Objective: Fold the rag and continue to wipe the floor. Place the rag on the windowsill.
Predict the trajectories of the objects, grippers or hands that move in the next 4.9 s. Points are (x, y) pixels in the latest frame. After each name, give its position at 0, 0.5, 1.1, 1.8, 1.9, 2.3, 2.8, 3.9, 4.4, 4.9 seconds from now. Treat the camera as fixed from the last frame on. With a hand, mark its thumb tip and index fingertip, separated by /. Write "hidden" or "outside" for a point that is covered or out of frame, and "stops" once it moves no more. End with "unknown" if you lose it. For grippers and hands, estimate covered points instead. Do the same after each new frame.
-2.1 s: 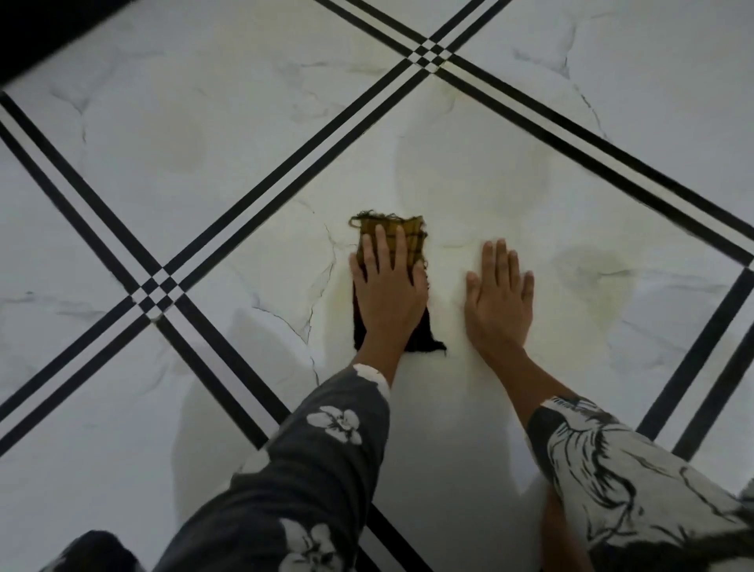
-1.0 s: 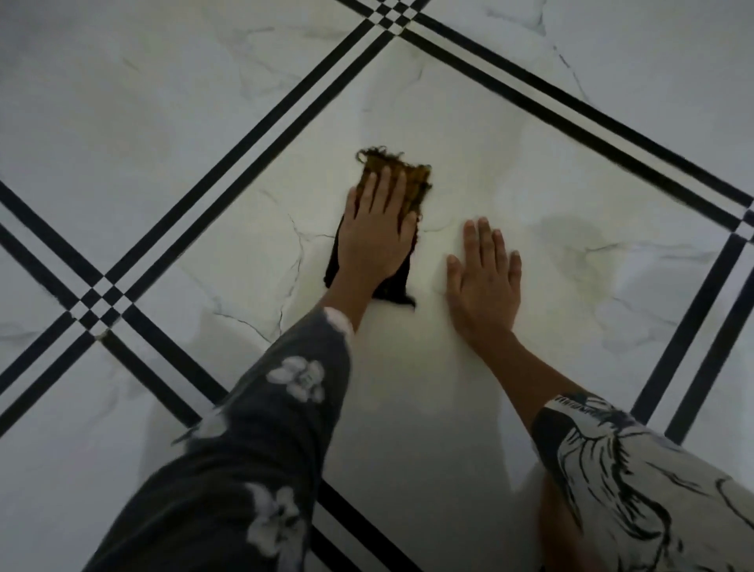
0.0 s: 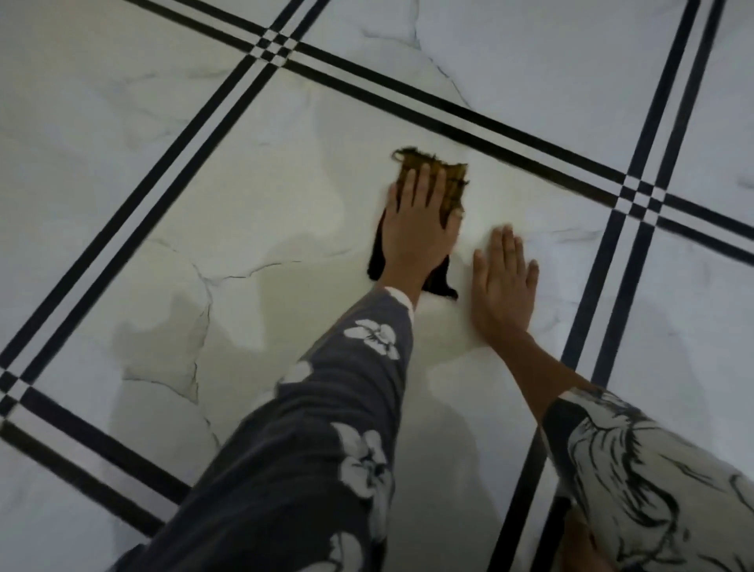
brown and black plaid rag: (418, 224) (294, 287) (379, 304) hidden hidden hidden hidden hidden hidden hidden
left hand: (449, 210)/(429, 173) (321, 266)/(298, 231) (411, 287)/(386, 254) unknown
right hand: (479, 252)/(501, 224) (397, 263)/(420, 230) (394, 219)/(405, 196) unknown

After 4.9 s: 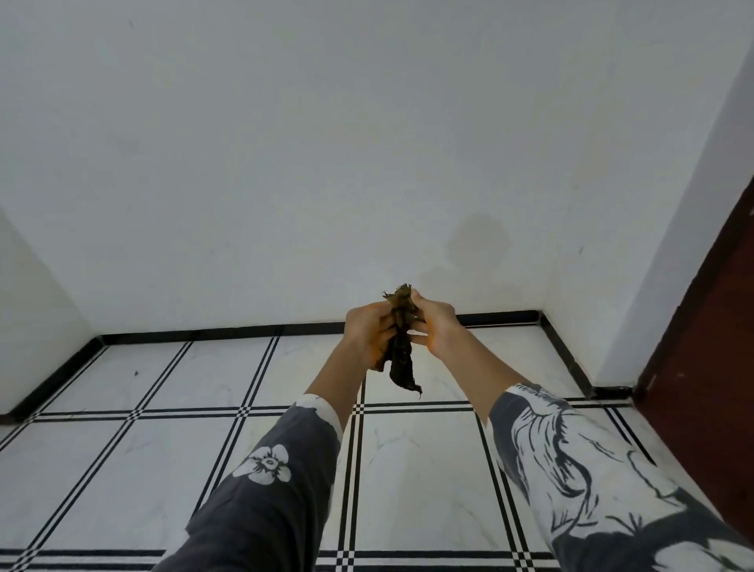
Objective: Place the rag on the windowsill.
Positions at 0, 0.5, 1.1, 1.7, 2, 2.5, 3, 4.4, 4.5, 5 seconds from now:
brown and black plaid rag: (401, 336) (382, 374) (384, 382) (389, 349) (400, 351) (410, 349) (402, 355) (399, 393) (393, 405) (384, 389)
left hand: (391, 310)/(401, 311) (328, 374)/(320, 370) (382, 313)/(391, 324) (361, 293)/(370, 300) (362, 300)/(352, 303) (361, 316)/(360, 314) (353, 321)/(354, 309) (333, 323)/(383, 370) (352, 350)/(383, 386) (345, 369)/(331, 357)
right hand: (407, 292)/(402, 305) (417, 274)/(414, 288) (437, 286)/(438, 310) (391, 324)/(389, 332) (423, 299)/(431, 305) (437, 300)/(434, 295) (454, 324)/(452, 305) (435, 328)/(410, 361) (412, 359)/(400, 387) (421, 361)/(436, 351)

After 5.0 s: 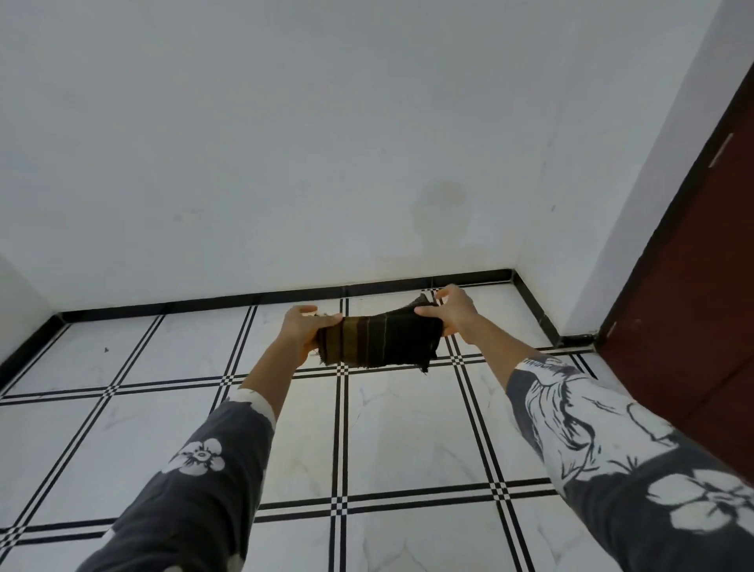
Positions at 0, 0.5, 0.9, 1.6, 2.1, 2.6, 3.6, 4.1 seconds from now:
brown and black plaid rag: (381, 339) (387, 331) (405, 362) (607, 493) hidden hidden hidden hidden
left hand: (341, 320)/(325, 312) (342, 335)/(341, 331) (402, 360)/(402, 348) (640, 484)/(631, 471) unknown
right hand: (415, 310)/(429, 300) (415, 313)/(420, 304) (389, 333)/(392, 333) (666, 442)/(670, 440) unknown

